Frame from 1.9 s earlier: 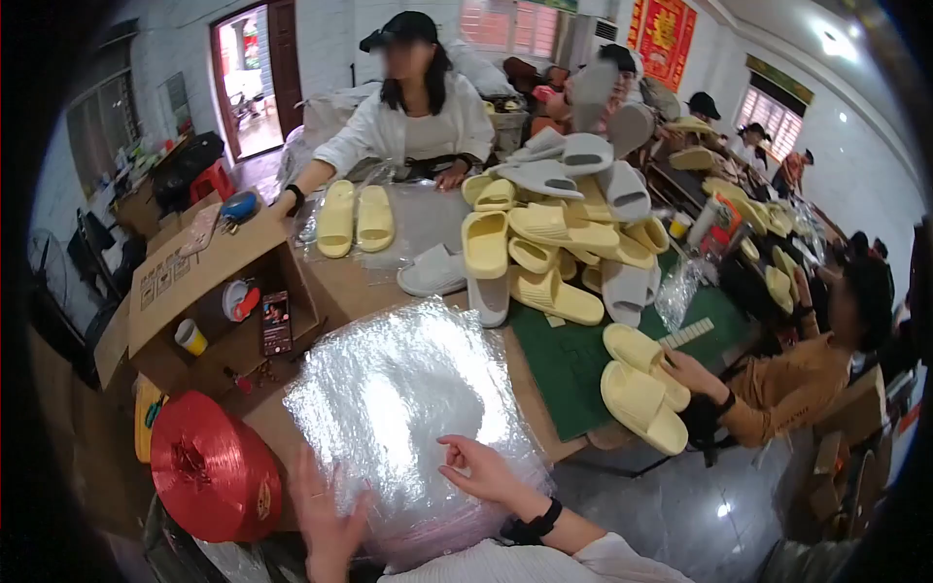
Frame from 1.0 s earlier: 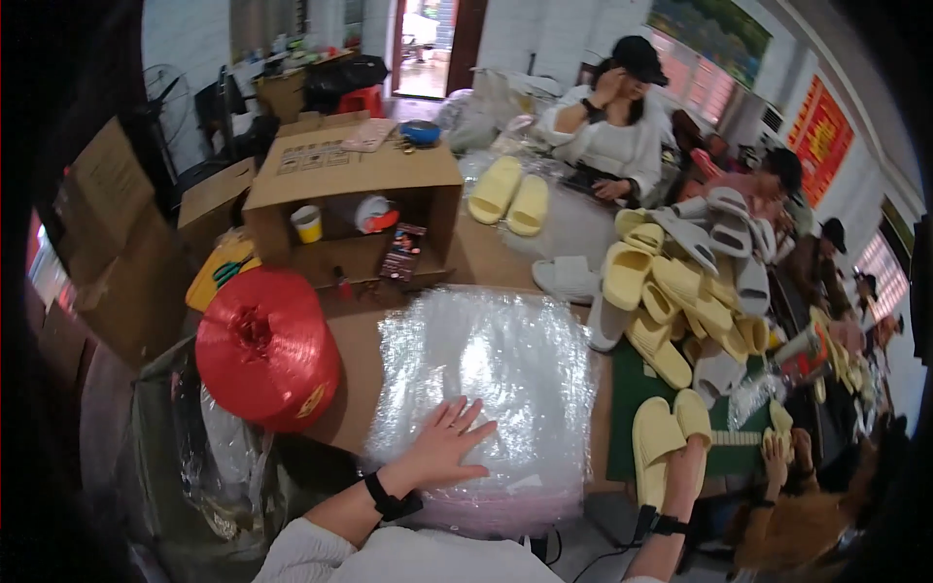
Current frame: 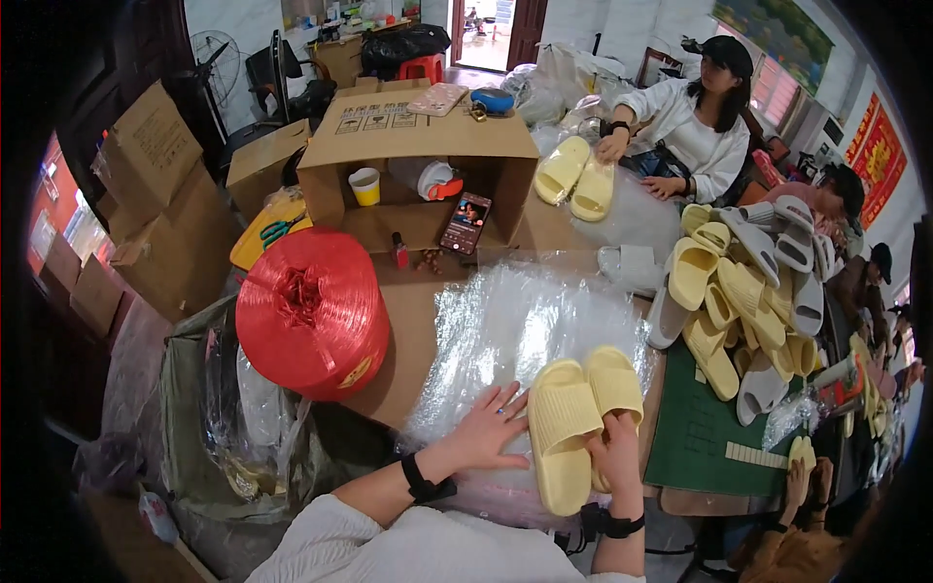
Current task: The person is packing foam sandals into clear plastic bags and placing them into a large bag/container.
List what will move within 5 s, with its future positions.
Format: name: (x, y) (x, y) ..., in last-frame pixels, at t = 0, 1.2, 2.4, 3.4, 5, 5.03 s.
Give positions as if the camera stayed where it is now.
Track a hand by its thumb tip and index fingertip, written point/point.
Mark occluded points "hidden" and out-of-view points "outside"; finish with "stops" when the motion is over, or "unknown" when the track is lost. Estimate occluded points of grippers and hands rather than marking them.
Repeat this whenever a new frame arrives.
pair of yellow foam sandals: (583, 420) (600, 422) (596, 476) (589, 417) (573, 379) (573, 379)
clear plastic bag: (522, 372) (529, 380) (539, 391) (584, 419) (556, 401) (559, 400)
left hand: (530, 464)/(530, 415) (516, 473)/(539, 424) (528, 393)/(531, 392) (563, 484)/(598, 476) (468, 418)/(473, 421) (469, 414)/(475, 417)
right hand: (592, 437)/(601, 420) (605, 431)/(616, 437) (594, 485)/(598, 465) (597, 432)/(602, 435) (632, 455)/(630, 456) (636, 450)/(634, 452)

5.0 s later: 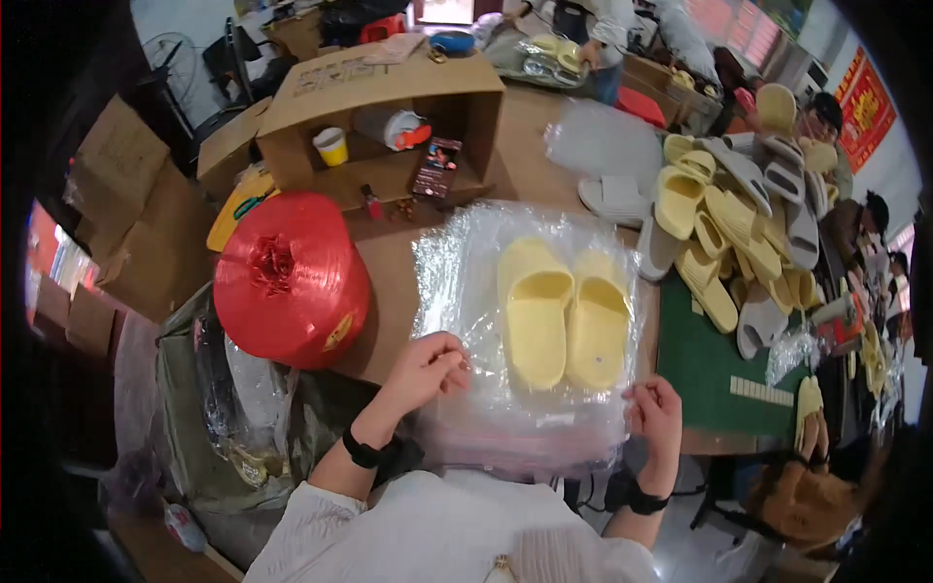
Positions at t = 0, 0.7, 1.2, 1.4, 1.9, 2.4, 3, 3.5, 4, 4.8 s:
pair of yellow foam sandals: (566, 315) (565, 330) (588, 311) (581, 309) (150, 302) (208, 368) (231, 436) (236, 408) stops
clear plastic bag: (551, 340) (563, 336) (587, 311) (580, 309) (128, 317) (204, 370) (231, 436) (242, 416) stops
left hand: (459, 363)/(465, 365) (494, 371)/(479, 363) (528, 382)/(522, 349) (537, 396)/(533, 352) (228, 372)/(202, 361) (247, 418)/(236, 412) (260, 477)/(258, 481) (233, 400)/(231, 402) (496, 376)/(501, 337) (502, 387)/(503, 348)
right hand: (637, 388)/(635, 390) (600, 390)/(617, 381) (601, 395)/(627, 378) (576, 403)/(602, 386) (569, 379)/(574, 366) (566, 379)/(569, 371) (554, 378)/(557, 374) (546, 385)/(552, 377) (668, 338)/(681, 325) (751, 218)/(756, 215)

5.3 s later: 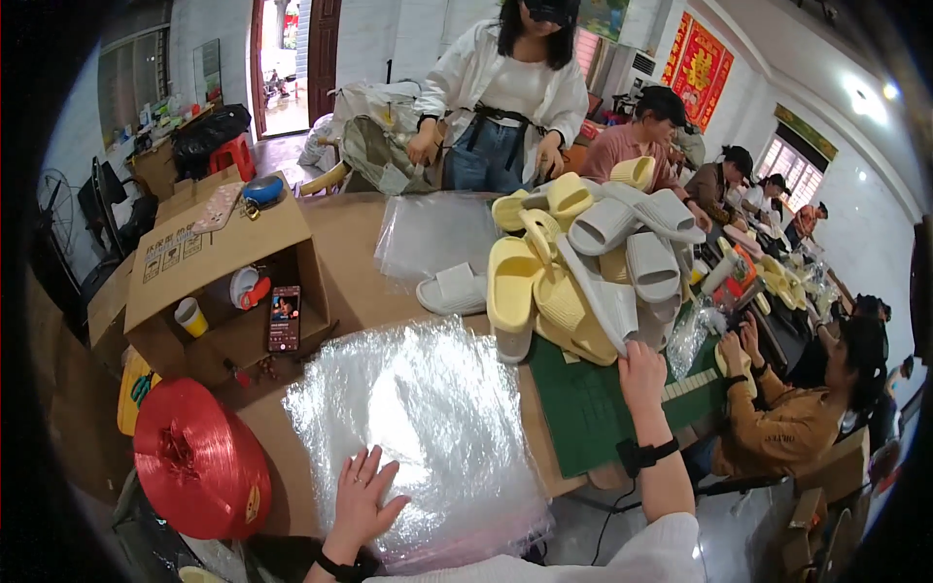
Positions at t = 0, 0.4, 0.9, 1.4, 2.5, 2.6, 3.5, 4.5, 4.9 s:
gray foam sandal: (601, 294) (605, 350) (591, 363) stops
pair of gray foam sandals: hidden (663, 332) (663, 332) (661, 393) (711, 419) (672, 445) (442, 419) (560, 485) (566, 493)
left hand: (407, 500)/(395, 469) (406, 500)/(395, 469) (406, 499)/(395, 468) (404, 499)/(391, 467) (400, 499)/(389, 468) (402, 498)/(391, 467) (414, 495)/(396, 462) (446, 538)/(438, 494) (466, 533)/(455, 474)
right hand: (622, 359)/(628, 350) (608, 427)/(616, 417) (657, 390)/(685, 369) (648, 412)/(671, 399) (760, 407)/(782, 385) (740, 406)/(754, 378) (478, 430)/(492, 400) (581, 472)/(577, 460) (590, 485)/(587, 472)

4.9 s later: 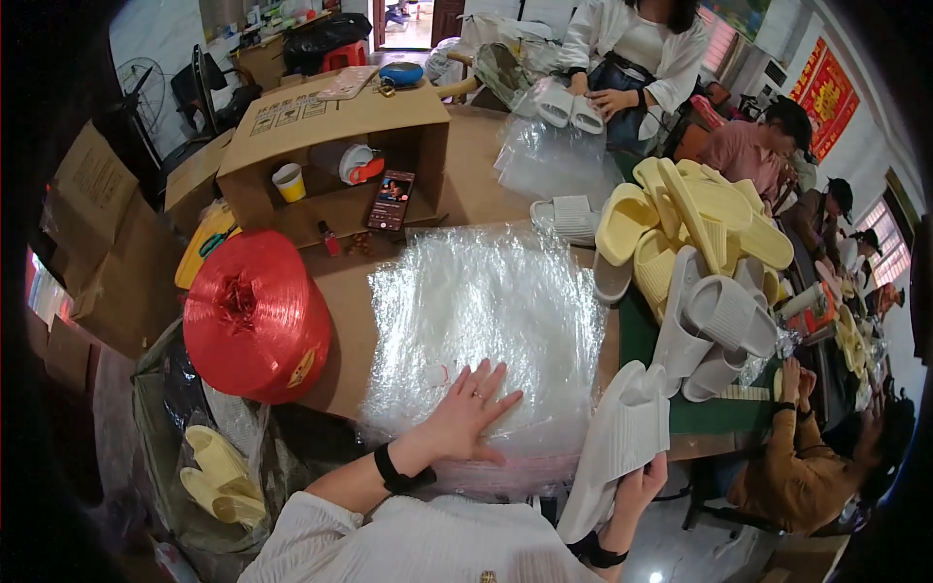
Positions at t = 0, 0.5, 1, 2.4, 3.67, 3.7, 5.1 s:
pair of gray foam sandals: (620, 443) (628, 454) (599, 454) (496, 329) (490, 336) (490, 336) (504, 329)
clear plastic bag: (484, 357) (484, 359) (482, 357) (494, 354) (487, 364) (487, 363) (501, 345)
left hand: (506, 456)/(519, 391) (495, 410)/(506, 395) (507, 423)/(508, 389) (493, 429)/(520, 400) (399, 432)/(412, 400) (401, 431)/(412, 398) (455, 379)/(419, 345)
right hand: (640, 446)/(641, 432) (643, 455)/(648, 439) (610, 457)/(613, 436) (513, 351)/(527, 336) (572, 430)/(563, 407) (571, 429)/(563, 405) (534, 393)/(557, 375)

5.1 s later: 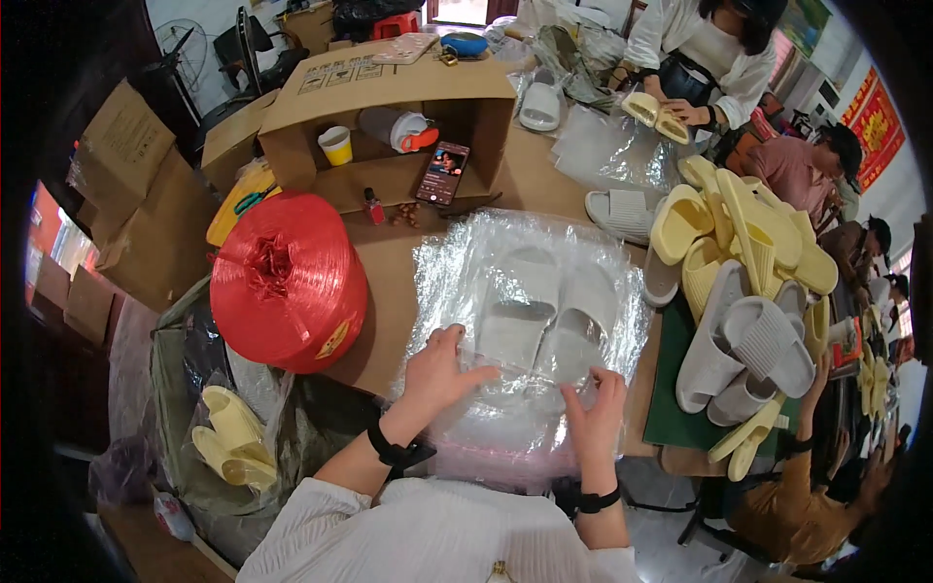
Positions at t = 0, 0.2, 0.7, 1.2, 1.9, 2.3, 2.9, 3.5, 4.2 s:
pair of gray foam sandals: (547, 321) (546, 319) (595, 337) (610, 334) (242, 374) stops
clear plastic bag: (539, 335) (541, 329) (597, 336) (611, 331) (240, 372) stops
pair of gray foam sandals: (764, 360) (764, 360) (764, 360) (764, 360) (764, 360) (764, 360) (764, 360) (769, 357) (791, 315)
left hand: (491, 367)/(457, 327) (495, 366)/(471, 339) (526, 397)/(527, 352) (525, 440)/(538, 398) (254, 422)/(245, 418) (276, 433)/(274, 434) (503, 411)/(513, 372) (510, 409)/(517, 371) (508, 406)/(520, 369)
right hand: (567, 390)/(593, 374) (565, 388)/(591, 372) (587, 402)/(621, 378) (598, 414)/(619, 395) (554, 390)/(558, 372) (535, 400)/(545, 381) (545, 407)/(559, 388) (747, 359)/(759, 355) (783, 341)/(790, 330)

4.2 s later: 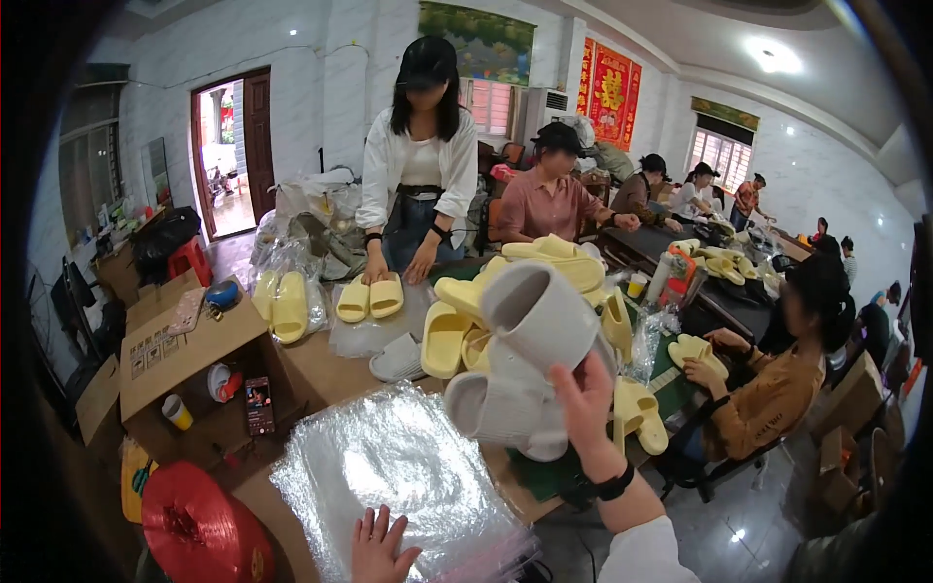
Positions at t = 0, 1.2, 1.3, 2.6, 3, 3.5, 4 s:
pair of gray foam sandals: (528, 354) (422, 480) (422, 478) (521, 505) (523, 504) (562, 499) (560, 513)
clear plastic bag: (397, 488) (397, 488) (397, 488) (397, 488) (397, 488) (405, 502) (400, 507)
left hand: (417, 550)/(403, 521) (423, 553)/(404, 523) (421, 553)/(403, 524) (430, 578)/(406, 535) (443, 570)/(416, 522) (427, 547)/(428, 525) (433, 541)/(424, 517)
right hand: (552, 368)/(556, 353) (421, 478)/(430, 471) (421, 481)/(430, 473) (529, 510)/(533, 498) (537, 508)/(539, 499) (583, 506)/(581, 493) (567, 517)/(581, 486)

